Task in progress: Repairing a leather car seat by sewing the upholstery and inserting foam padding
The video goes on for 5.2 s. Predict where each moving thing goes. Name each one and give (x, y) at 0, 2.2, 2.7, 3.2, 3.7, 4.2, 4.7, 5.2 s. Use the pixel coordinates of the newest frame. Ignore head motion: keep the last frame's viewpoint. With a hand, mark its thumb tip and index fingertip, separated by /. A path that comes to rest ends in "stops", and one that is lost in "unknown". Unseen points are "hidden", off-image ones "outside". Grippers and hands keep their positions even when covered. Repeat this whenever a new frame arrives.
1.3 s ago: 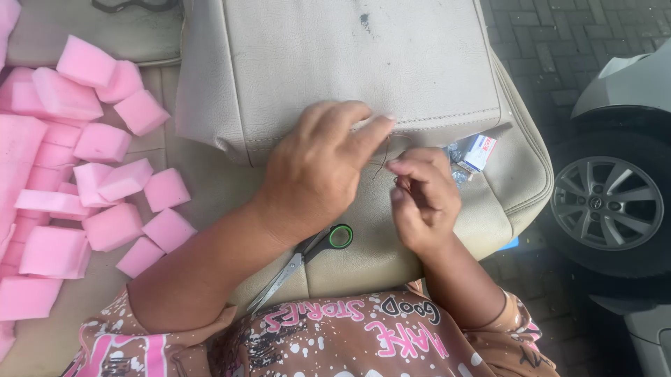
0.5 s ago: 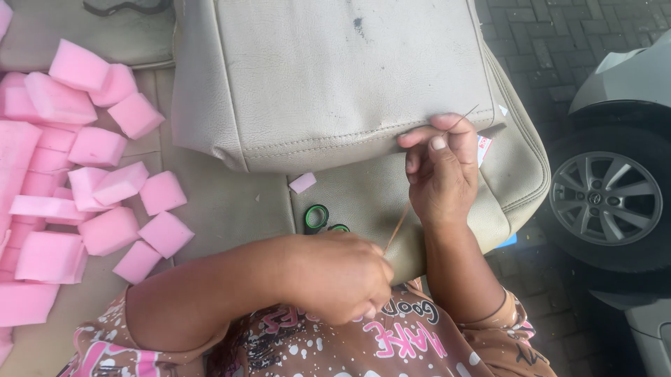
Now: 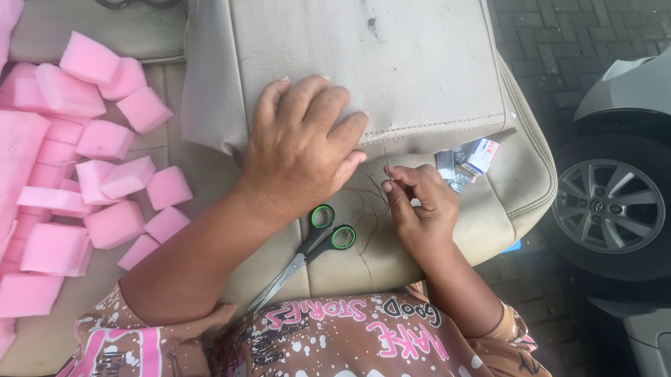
sewing needle with brown thread: (387, 164) (446, 57) (399, 148) (397, 178) (414, 188) (395, 171) (382, 157) (373, 152)
left hand: (360, 156)/(352, 124) (381, 150)/(372, 132) (379, 203)/(357, 210) (371, 147)/(387, 134) (368, 263)/(367, 270) (350, 151)/(352, 117) (359, 133)/(356, 117) (360, 129)/(349, 127)
right hand: (388, 182)/(390, 172) (541, 2)/(559, 7) (396, 163)/(397, 136) (400, 174)/(395, 170) (421, 195)/(404, 160) (402, 179)/(401, 176) (390, 169)/(388, 164) (383, 166)/(380, 166)

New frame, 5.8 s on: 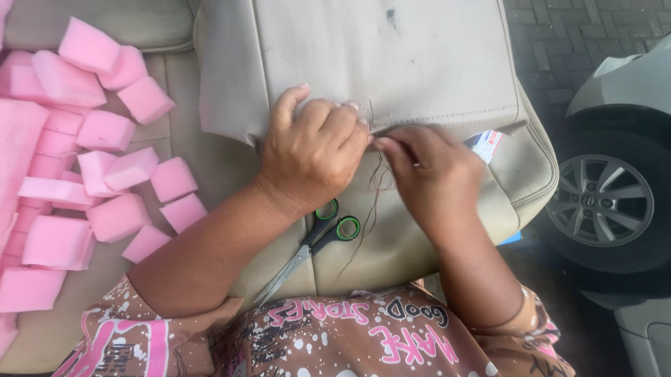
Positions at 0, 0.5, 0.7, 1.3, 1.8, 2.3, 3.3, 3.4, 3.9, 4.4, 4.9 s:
beige leather seat cushion: (359, 68) (360, 75) (360, 73) (353, 94) (353, 94) (353, 94) (353, 94) (353, 94) (370, 73) stops
sewing needle with brown thread: (372, 120) (478, 25) (621, 10) (376, 144) (407, 201) (437, 193) (502, 96) (510, 91) (385, 168) (376, 145) (368, 117)
left hand: (360, 121)/(353, 136) (384, 152)/(359, 140) (375, 148)/(363, 159) (357, 155)/(357, 152) (386, 204)/(400, 185) (372, 289)/(406, 293) (377, 311)/(391, 277) (360, 256)/(371, 220) (352, 133)/(341, 123) (346, 123)/(343, 123) (353, 118)/(343, 129)
right hand: (387, 133)/(394, 134) outside (623, 29)/(566, 30) (367, 169)/(364, 157) (412, 207)/(407, 201) (451, 185)/(433, 142) (480, 127)/(465, 99) (476, 125)/(474, 113) (392, 179)/(388, 174) (384, 162)/(382, 160) (381, 137)/(376, 143)

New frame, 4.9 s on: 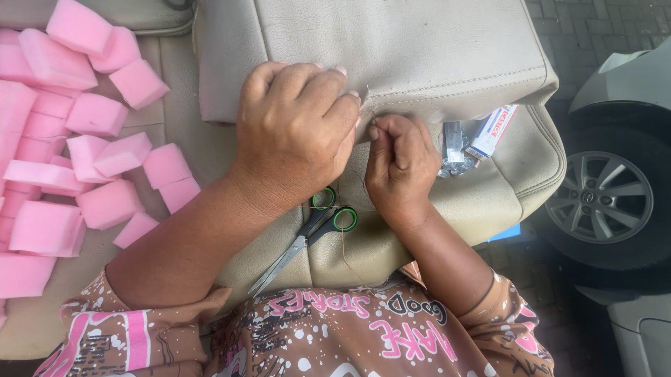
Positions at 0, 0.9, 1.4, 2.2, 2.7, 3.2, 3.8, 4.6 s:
sewing needle with brown thread: (370, 105) (381, 134) (388, 153) (378, 156) (344, 123) (385, 152) (493, 190) (389, 180)
left hand: (354, 105)/(344, 116) (383, 152)/(367, 112) (347, 140)/(356, 151) (308, 238)/(326, 239) (364, 111)/(369, 119) (372, 132)/(377, 124) (351, 181)/(360, 136) (340, 125)/(318, 80)

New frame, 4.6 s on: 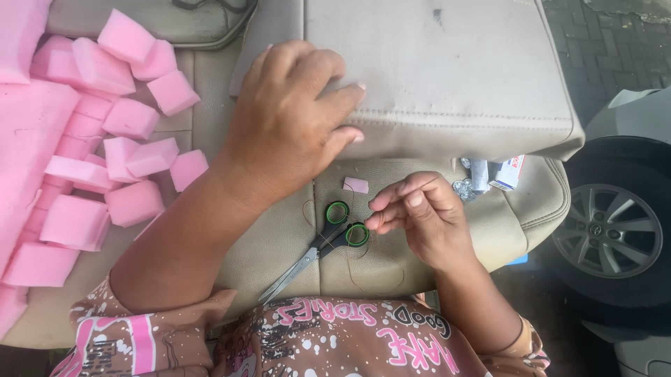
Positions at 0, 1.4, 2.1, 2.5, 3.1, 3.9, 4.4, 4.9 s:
sewing needle with brown thread: (404, 199) (382, 132) (378, 118) (574, 37) (401, 155) (437, 143) (413, 198) (390, 165)
left hand: (361, 144)/(346, 102) (374, 110)/(354, 127) (355, 117)/(350, 135) (398, 162)/(401, 105) (386, 145)/(394, 145) (348, 347)/(360, 354) (348, 186)/(347, 148) (360, 146)/(349, 129)
right hand: (411, 198)/(402, 195) (387, 151)/(384, 155) (385, 106)/(388, 110) outside (403, 183)/(405, 136) (465, 194)/(409, 125) (422, 200)/(428, 174) (394, 181)/(395, 177)

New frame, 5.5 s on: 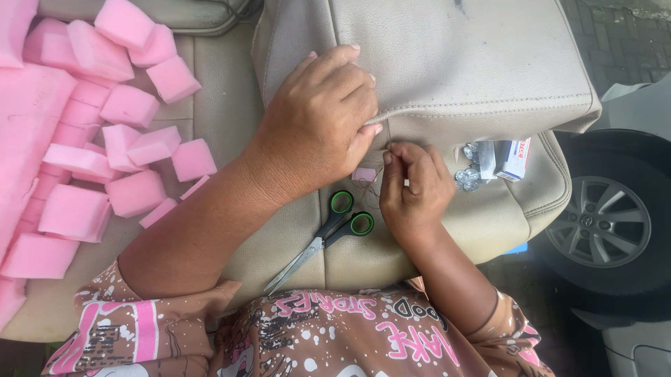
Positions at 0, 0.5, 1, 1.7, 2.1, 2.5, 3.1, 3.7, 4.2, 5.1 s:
beige leather seat cushion: (425, 68) (420, 74) (411, 74) (439, 74) (439, 74) (439, 74) (439, 74) (427, 79) (429, 79) (426, 72)
sewing needle with brown thread: (389, 134) (388, 107) (581, 15) (402, 163) (445, 116) (434, 208) (513, 191) (391, 172) (378, 162) (385, 125)
left hand: (370, 132)/(368, 107) (374, 132)/(360, 118) (397, 170)/(358, 132) (402, 165)/(420, 149) (380, 151)/(419, 99) (406, 242)/(409, 248) (359, 210)/(342, 160) (356, 174)/(355, 139) (356, 156)/(344, 138) (351, 141)/(357, 127)
right hand: (395, 151)/(394, 152) (413, 110)/(415, 99) outside/(617, 10) (399, 167)/(399, 149) (429, 147)/(431, 143) (434, 219)/(437, 203) (477, 193)/(483, 185) (393, 187)/(398, 184) (384, 175)/(385, 179) (421, 124)/(430, 119)

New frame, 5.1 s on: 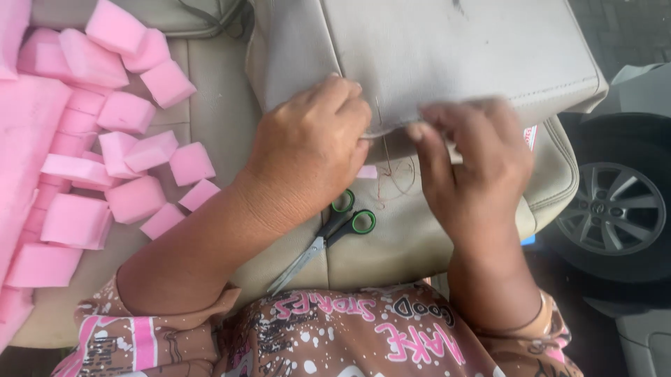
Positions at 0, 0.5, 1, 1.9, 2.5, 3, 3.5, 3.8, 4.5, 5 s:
beige leather seat cushion: (421, 63) (415, 80) (423, 64) (423, 64) (409, 60) (397, 58) outside (421, 21) (335, 28) (362, 29)
sewing needle with brown thread: (381, 120) (502, 18) (491, 55) (621, 171) (468, 178) (584, 76) (460, 123) (445, 133) (530, 115) (506, 113)
left hand: (347, 138)/(352, 123) (354, 167)/(347, 163) (397, 142)/(408, 144) (395, 166)/(393, 159) (295, 42)/outside (286, 29)/outside outside outside outside (272, 5)/outside
right hand: (418, 118)/(427, 112) outside/(616, 5) (478, 72)/(479, 72) (583, 205)/(602, 183) (458, 183)/(456, 177) (551, 66)/(555, 65) (539, 10)/outside (520, 29)/(507, 14) (564, 94)/(536, 84) (515, 112)/(509, 98)

